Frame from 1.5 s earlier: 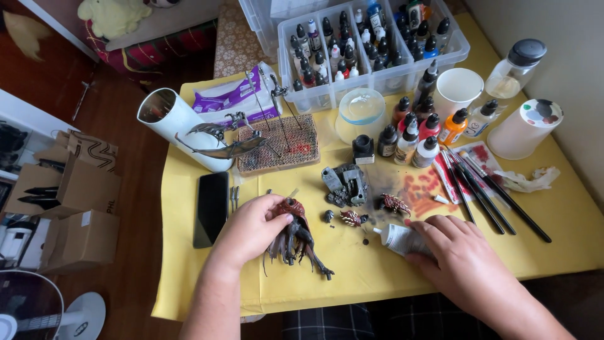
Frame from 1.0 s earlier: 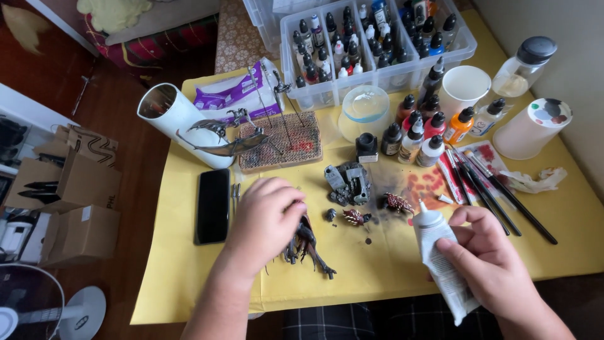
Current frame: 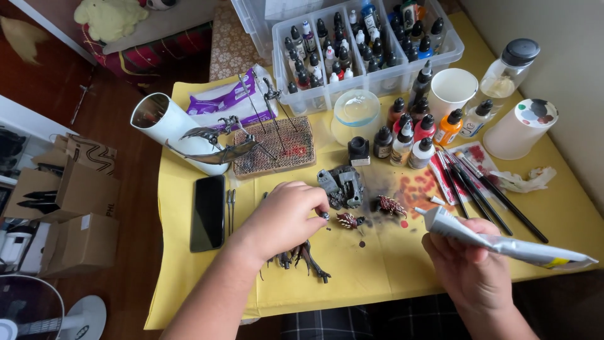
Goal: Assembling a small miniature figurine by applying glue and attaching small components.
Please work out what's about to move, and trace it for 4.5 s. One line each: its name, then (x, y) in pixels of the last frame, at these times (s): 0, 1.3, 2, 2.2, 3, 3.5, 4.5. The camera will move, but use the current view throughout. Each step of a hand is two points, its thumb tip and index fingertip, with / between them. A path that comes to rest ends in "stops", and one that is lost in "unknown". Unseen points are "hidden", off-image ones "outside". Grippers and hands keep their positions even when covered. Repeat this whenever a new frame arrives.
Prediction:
silver glue tube: (500, 246) (468, 301) (465, 297) (467, 298) (459, 292) stops
small dark figurine head: (325, 216) (339, 238) (349, 238) (346, 235) (343, 235) (345, 237) (347, 241)
left hand: (320, 219)/(324, 214) (333, 242)/(345, 239) (340, 243)/(348, 240) (339, 242)/(343, 233) (341, 242)/(340, 233) (337, 242)/(345, 235) (339, 245)/(346, 239)
right hand: (477, 254)/(470, 233) (401, 287)/(414, 275) (398, 276)/(412, 272) (396, 275)/(411, 272) (391, 267)/(404, 268) (396, 273)/(411, 274) (389, 270)/(412, 273)

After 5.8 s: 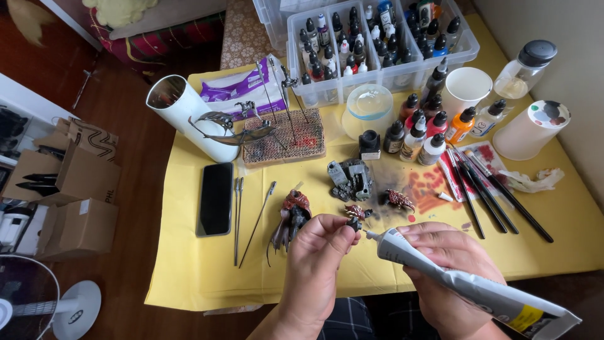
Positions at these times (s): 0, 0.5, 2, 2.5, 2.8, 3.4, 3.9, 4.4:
silver glue tube: (470, 284) (467, 280) (487, 282) (488, 272) (482, 268) (479, 286) (404, 275) (403, 234)
small dark figurine head: (354, 224) (353, 225) (356, 247) (357, 246) (359, 249) (329, 240) (303, 231) (308, 250)
left hand: (349, 230)/(350, 224) (350, 233)/(349, 226) (351, 246)/(349, 235) (352, 247)/(348, 236) (355, 248)/(352, 239) (328, 243)/(323, 233) (299, 236)/(296, 228) (309, 252)/(309, 241)
right hand: (404, 261)/(416, 261) (404, 259)/(413, 258) (422, 278)/(432, 264) (429, 271)/(443, 249) (429, 271)/(435, 249) (425, 264)/(434, 266) (413, 263)/(406, 249) (435, 243)/(416, 228)

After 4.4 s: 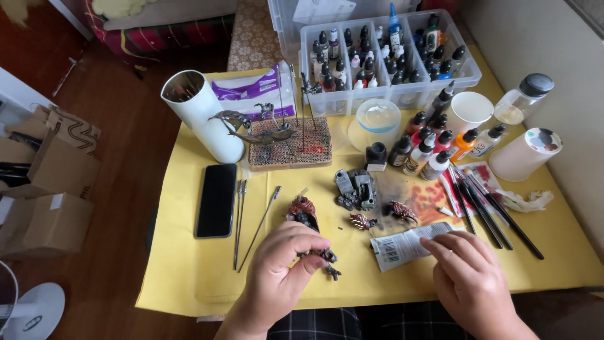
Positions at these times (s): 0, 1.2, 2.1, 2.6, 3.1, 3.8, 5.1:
small dark figurine head: (327, 255) (362, 294) (403, 267) (421, 263) (412, 250) (386, 271) (344, 258)
red and black caped figurine body: (302, 216) (302, 216) (302, 216) (312, 232) (309, 231) (309, 210) (309, 210)
left hand: (327, 257)/(327, 246) (358, 293)/(360, 276) (296, 216)/(289, 199) (304, 216)/(300, 202) (304, 214)/(306, 204) (374, 285)/(376, 244) (344, 263)/(342, 250)
right hand: (442, 255)/(424, 240) (372, 297)/(354, 280) (407, 276)/(412, 263) (427, 273)/(425, 257) (418, 262)/(419, 246) (394, 278)/(385, 265) (429, 274)/(438, 252)

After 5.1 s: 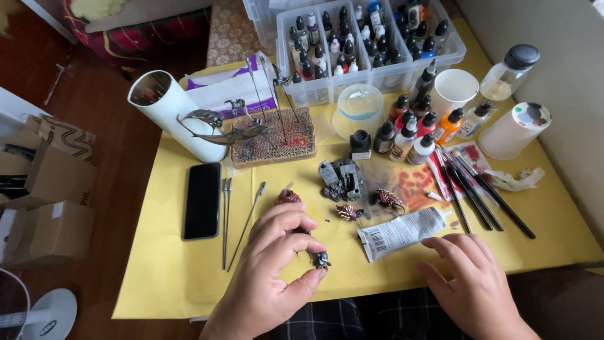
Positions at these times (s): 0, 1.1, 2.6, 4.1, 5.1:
small dark figurine head: (321, 260) (336, 278) (406, 247) (316, 219) (316, 220)
red and black caped figurine body: (290, 204) (290, 204) (294, 230) (292, 235) (300, 236)
left hand: (322, 265)/(318, 252) (337, 277)/(334, 272) (291, 211)/(293, 202) (294, 228)/(285, 212) (301, 230)/(293, 212)
right hand: (419, 265)/(426, 243) (374, 260)/(368, 267) (416, 253)/(408, 238) (322, 227)/(319, 211) (319, 228)/(316, 214)

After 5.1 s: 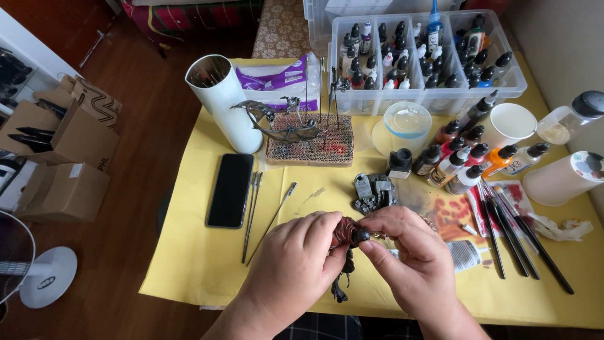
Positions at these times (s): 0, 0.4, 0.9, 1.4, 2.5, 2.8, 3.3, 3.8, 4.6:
small dark figurine head: (361, 234) (361, 236) (360, 234) (349, 222) (346, 231) (346, 233) (347, 236) (350, 235) (352, 233)
red and black caped figurine body: (343, 247) (345, 249) (345, 249) (345, 261) (338, 274) stops
left hand: (340, 240)/(337, 221) (342, 243)/(340, 220) (342, 240)/(339, 220) (342, 239)/(341, 220) (337, 253)/(344, 235) (336, 254)/(343, 236) (333, 255)/(331, 245) (336, 252)/(331, 241) (339, 250)/(328, 243)
right hand: (364, 243)/(362, 228) (363, 243)/(364, 228) (361, 242)/(362, 226) (353, 231)/(352, 217) (369, 224)/(347, 219) (354, 236)/(347, 222) (349, 243)/(349, 226) (350, 244)/(356, 229) (348, 249)/(357, 223)

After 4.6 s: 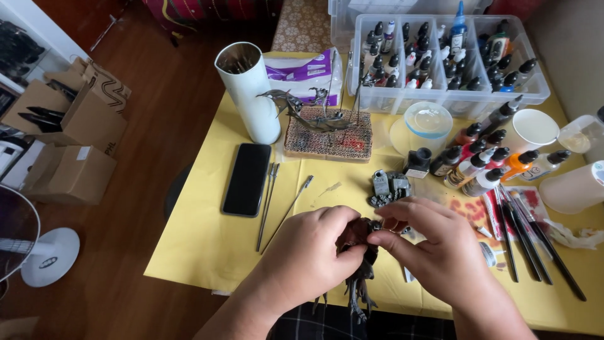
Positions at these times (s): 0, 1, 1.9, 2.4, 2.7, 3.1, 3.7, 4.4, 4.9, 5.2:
small dark figurine head: (375, 226) (373, 229) (369, 229) (371, 228) (371, 233) (370, 231) (366, 231) (358, 224) (351, 224) (346, 222)
red and black caped figurine body: (360, 262) (361, 267) (362, 269) (360, 261) (360, 263) (358, 264) (356, 266) (354, 265) (347, 272) (339, 270)
left hand: (361, 241)/(351, 234) (356, 246)/(351, 237) (359, 245)/(351, 237) (354, 241)/(340, 238) (354, 245)/(342, 240) (353, 243)/(339, 241) (349, 243)/(336, 242) (348, 241)/(341, 231) (348, 246)/(353, 235) (344, 252)/(351, 232)
right hand: (370, 241)/(379, 216) (382, 237)/(375, 223) (376, 240)/(369, 225) (376, 236)/(375, 224) (379, 241)/(375, 231) (377, 241)/(369, 226) (371, 239)/(366, 227) (359, 233)/(357, 218) (352, 231)/(347, 221) (348, 232)/(347, 220)

